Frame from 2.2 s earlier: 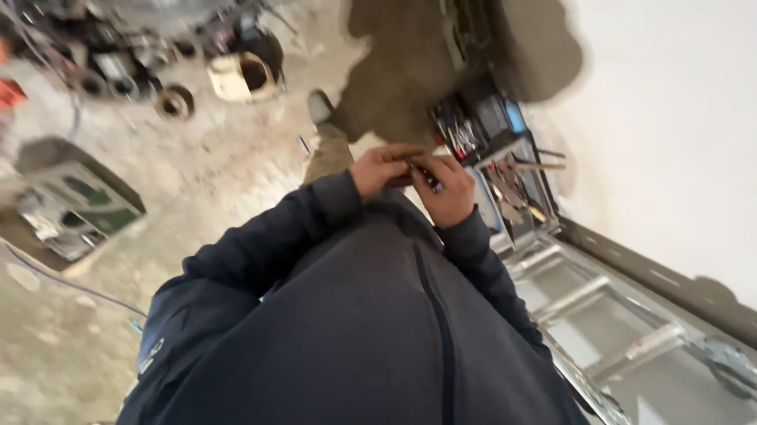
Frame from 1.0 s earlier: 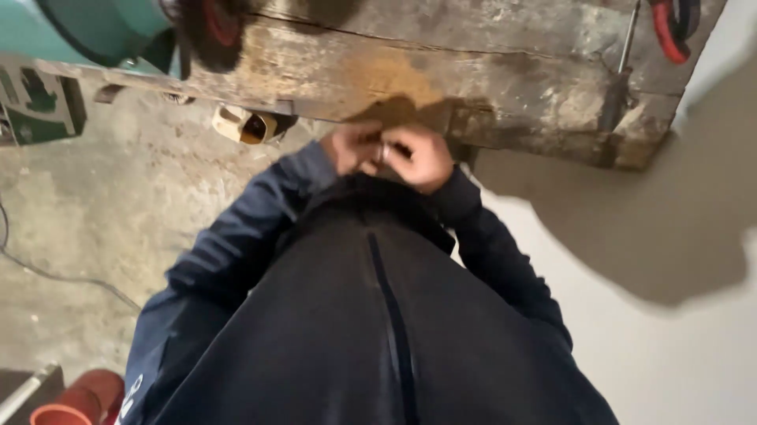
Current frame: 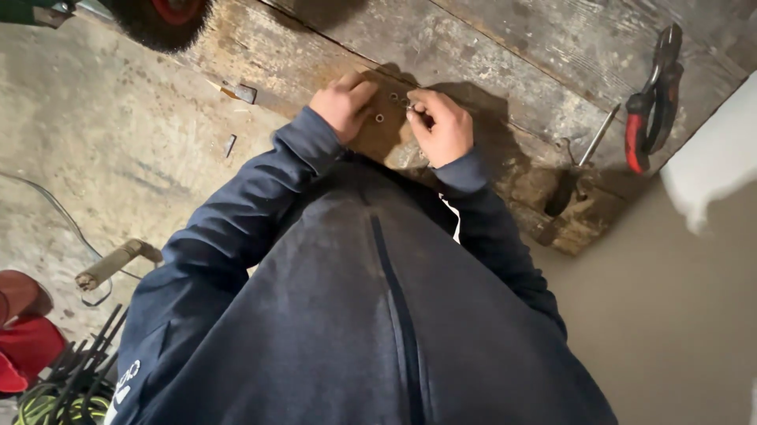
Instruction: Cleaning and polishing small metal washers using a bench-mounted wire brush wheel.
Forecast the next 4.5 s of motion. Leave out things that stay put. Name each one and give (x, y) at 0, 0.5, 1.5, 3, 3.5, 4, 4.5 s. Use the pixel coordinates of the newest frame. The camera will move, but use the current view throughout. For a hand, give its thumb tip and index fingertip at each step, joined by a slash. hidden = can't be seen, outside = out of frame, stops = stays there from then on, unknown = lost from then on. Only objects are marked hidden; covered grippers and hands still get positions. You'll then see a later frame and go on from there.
small metal washer: (410, 106) (416, 101) (199, 133) (197, 80) (199, 73) (201, 73) (194, 82)
left hand: (368, 110)/(375, 83) (359, 106)/(363, 83) (105, 62)/(106, 56) (191, 91)/(199, 78) (188, 77)/(197, 79) (183, 76)/(196, 79) (178, 88)/(182, 82)
right hand: (410, 112)/(412, 93) (421, 103)/(418, 97) (204, 134)/(205, 135) (208, 77)/(209, 84) (208, 68)/(209, 72) (217, 73)/(216, 71) (209, 77)/(212, 87)

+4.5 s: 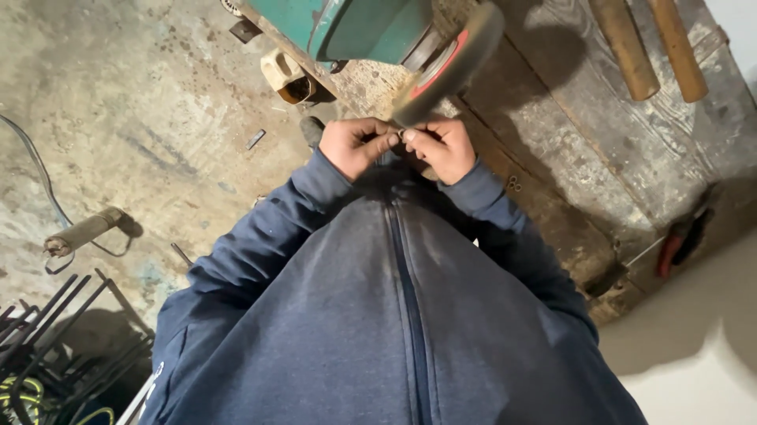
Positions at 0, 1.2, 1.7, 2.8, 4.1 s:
right hand: (410, 134)/(404, 140) (404, 136)/(402, 132) (414, 126)/(411, 126) (403, 144)/(398, 145) (402, 136)/(401, 143)

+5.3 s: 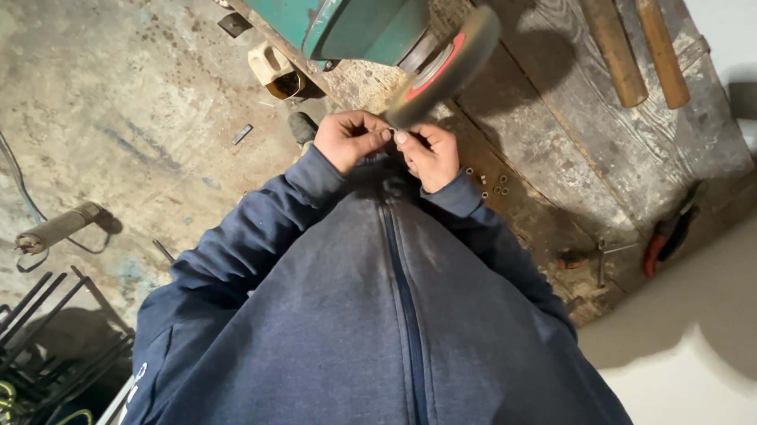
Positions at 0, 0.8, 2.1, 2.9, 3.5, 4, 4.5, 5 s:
small metal washer: (483, 179) (483, 179) (483, 179) (483, 179) (483, 179) (487, 173) (394, 143) (394, 130)
left hand: (385, 134)/(387, 133) (386, 128)/(386, 130) (306, 141)/(305, 143) (302, 141)/(302, 141) (414, 182)/(407, 177) (429, 181)/(430, 170) (391, 150)/(390, 147) (392, 137)/(391, 132)
right hand: (400, 136)/(399, 144) (402, 132)/(400, 132) (409, 144)/(402, 139) (454, 166)/(451, 159) (520, 193)/(528, 182) (497, 176)/(506, 172) (404, 145)/(403, 139) (407, 131)/(403, 134)

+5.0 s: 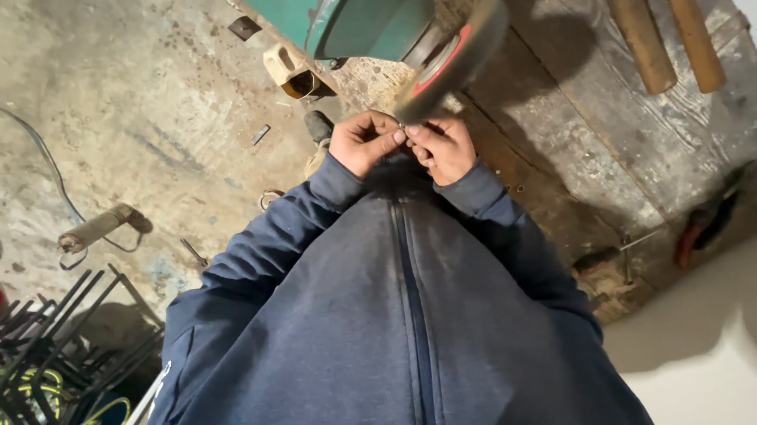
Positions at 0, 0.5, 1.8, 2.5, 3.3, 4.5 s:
left hand: (398, 135)/(397, 130) (399, 119)/(398, 117) (397, 133)/(398, 126) (402, 115)/(401, 111) (389, 142)/(399, 127) (393, 134)/(392, 136)

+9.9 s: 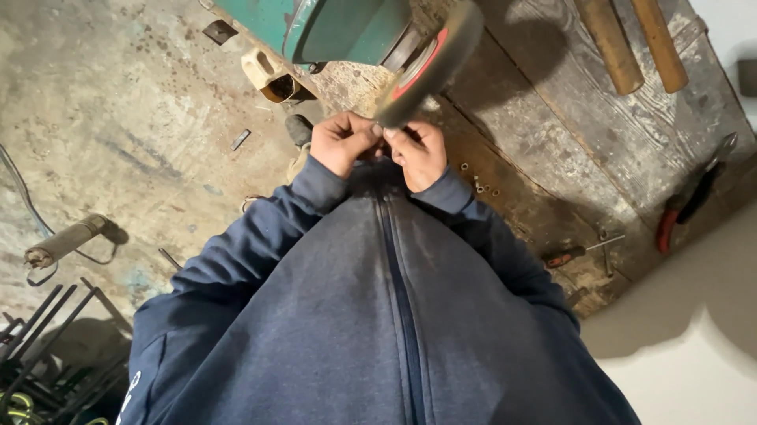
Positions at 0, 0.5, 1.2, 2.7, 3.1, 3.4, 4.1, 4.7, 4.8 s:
small metal washer: (464, 166) hidden hidden (430, 150) (385, 148) (407, 147) hidden hidden hidden
left hand: (375, 129)/(376, 132) (273, 144)/(272, 145) (297, 151)/(298, 148) (407, 166)/(413, 151) (379, 155)/(379, 148) (401, 151)/(401, 144) (455, 155)/(462, 145) (401, 154)/(406, 147) (401, 154)/(406, 148)
right hand: (390, 130)/(385, 132) (391, 167)/(389, 163) (434, 185)/(436, 181) (434, 151)/(442, 146) (393, 154)/(396, 146) (414, 156)/(420, 143) (500, 182)/(507, 182) (494, 189)/(497, 180) (495, 188)/(499, 181)

